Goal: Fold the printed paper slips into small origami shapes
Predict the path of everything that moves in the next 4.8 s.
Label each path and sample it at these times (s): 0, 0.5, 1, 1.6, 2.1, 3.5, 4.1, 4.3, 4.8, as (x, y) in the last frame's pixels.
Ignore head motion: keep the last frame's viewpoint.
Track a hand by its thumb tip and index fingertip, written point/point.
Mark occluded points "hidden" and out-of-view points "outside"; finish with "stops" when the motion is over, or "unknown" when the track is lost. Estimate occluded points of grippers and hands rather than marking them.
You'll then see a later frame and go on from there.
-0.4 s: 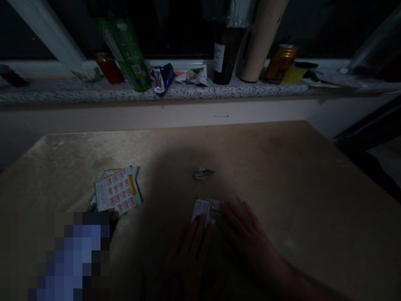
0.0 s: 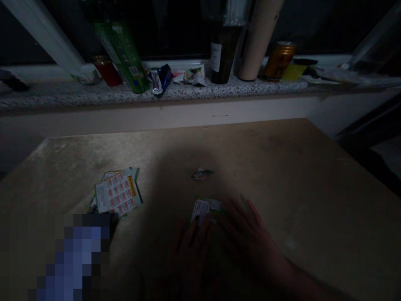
left hand: (223, 272)/(215, 225) (223, 272)/(217, 226) (223, 273)/(216, 225) (223, 274)/(217, 226) (226, 274)/(216, 226) (226, 251)/(218, 213) (221, 248)/(222, 214) (220, 243)/(221, 215) (218, 242)/(224, 218)
right hand: (227, 238)/(217, 218) (232, 229)/(223, 213) (232, 227)/(223, 214) (235, 226)/(223, 215) (225, 244)/(212, 222) (224, 239)/(212, 221) (231, 228)/(220, 217) (229, 229)/(218, 218) (231, 229)/(223, 225)

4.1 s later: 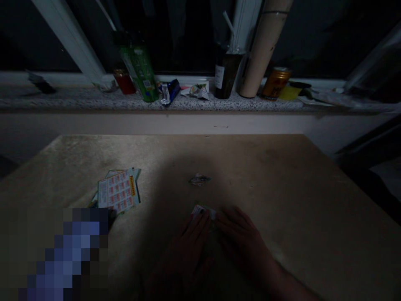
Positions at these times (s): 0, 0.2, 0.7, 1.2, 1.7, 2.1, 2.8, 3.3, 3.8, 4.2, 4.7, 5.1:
small folded green and white printed paper slip: (208, 212) (209, 214) (208, 217) (206, 220) (216, 229) (217, 223) (216, 219) (216, 218) (213, 218) (206, 229) (205, 221) (205, 220)
left hand: (211, 254)/(214, 219) (210, 249)/(214, 220) (209, 247)/(216, 224) (201, 239)/(214, 231) (200, 248)/(215, 236) (209, 244)/(218, 220) (219, 261)/(221, 222) (218, 260)/(218, 219) (218, 260)/(218, 220) (212, 256)/(212, 217) (203, 238)/(206, 208) (203, 234)/(207, 209)
right hand: (222, 235)/(212, 222) (220, 235)/(210, 223) (222, 234)/(214, 230) (223, 237)/(218, 234) (224, 230)/(227, 237) (225, 219)/(228, 227) (228, 221)/(226, 214) (228, 224)/(227, 215) (221, 240)/(213, 219) (215, 251)/(205, 223) (213, 258)/(204, 222) (218, 253)/(206, 220)

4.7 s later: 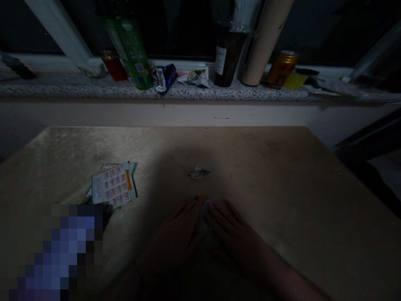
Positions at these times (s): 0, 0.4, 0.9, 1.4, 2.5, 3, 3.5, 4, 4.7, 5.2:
left hand: (203, 232)/(206, 202) (202, 228)/(207, 204) (200, 225)/(207, 203) (212, 265)/(209, 222) (215, 265)/(210, 222) (215, 265)/(211, 220) (214, 263)/(211, 220) (213, 260)/(211, 216) stops
right hand: (213, 251)/(204, 216) (217, 246)/(205, 215) (216, 246)/(205, 215) (215, 245)/(205, 216) (216, 241)/(207, 211) (214, 231)/(208, 207) (215, 234)/(208, 206) (215, 238)/(210, 207) (224, 243)/(214, 226) (219, 242)/(214, 225)

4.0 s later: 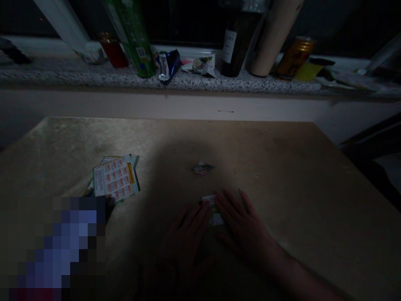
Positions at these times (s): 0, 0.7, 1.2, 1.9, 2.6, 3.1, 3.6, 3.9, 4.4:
left hand: (216, 255)/(215, 211) (218, 255)/(214, 211) (219, 253)/(215, 210) (216, 254)/(214, 210) (217, 254)/(214, 211) (217, 257)/(215, 212) (217, 255)/(214, 212) (217, 255)/(215, 212) (210, 241)/(213, 208)
right hand: (218, 233)/(214, 202) (228, 239)/(218, 221) (223, 238)/(217, 221) (222, 226)/(213, 205) (222, 222)/(216, 199) (221, 225)/(216, 203) (226, 232)/(219, 221) (227, 230)/(220, 227) (222, 221)/(212, 204)

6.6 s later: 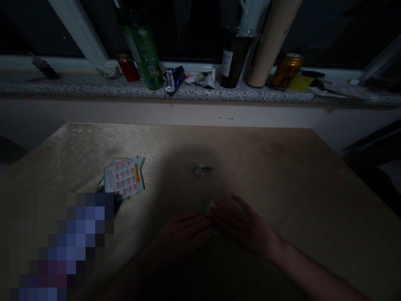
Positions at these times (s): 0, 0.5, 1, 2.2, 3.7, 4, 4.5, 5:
small folded green and white printed paper slip: (210, 212) (211, 212) (210, 207) (208, 203) (207, 202) (207, 203) (207, 202) (210, 201)
left hand: (203, 234)/(216, 231) (195, 216)/(209, 211) (210, 244)/(212, 213) (212, 254)/(215, 212) (208, 252)/(215, 214) (208, 253)/(216, 216) (212, 256)/(216, 216) (213, 256)/(216, 216)
right hand: (225, 229)/(213, 223) (224, 224)/(215, 221) (224, 224)/(215, 219) (217, 205)/(222, 207) (215, 201)/(218, 199) (214, 200)/(217, 198) (216, 207)/(215, 201) (223, 238)/(212, 213)

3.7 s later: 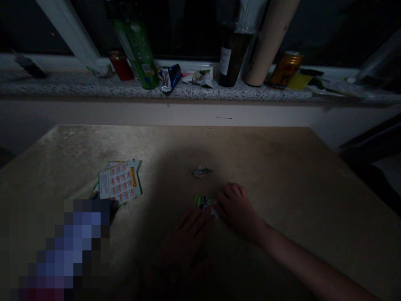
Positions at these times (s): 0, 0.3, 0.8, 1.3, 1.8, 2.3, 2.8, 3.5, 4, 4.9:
left hand: (210, 258)/(216, 218) (210, 258)/(217, 220) (215, 262)/(217, 220) (215, 261)/(217, 220) (215, 267)/(217, 222) (215, 262)/(217, 224) (217, 266)/(217, 223) (218, 267)/(217, 223) (216, 264)/(217, 223) (222, 256)/(222, 217)
right hand: (215, 204)/(218, 202) (214, 203)/(218, 200) (217, 211)/(215, 204) (226, 243)/(214, 218) (225, 235)/(214, 218) (225, 235)/(216, 219) (230, 227)/(221, 213) (232, 221)/(225, 208) (231, 219)/(225, 206) (224, 205)/(214, 194)

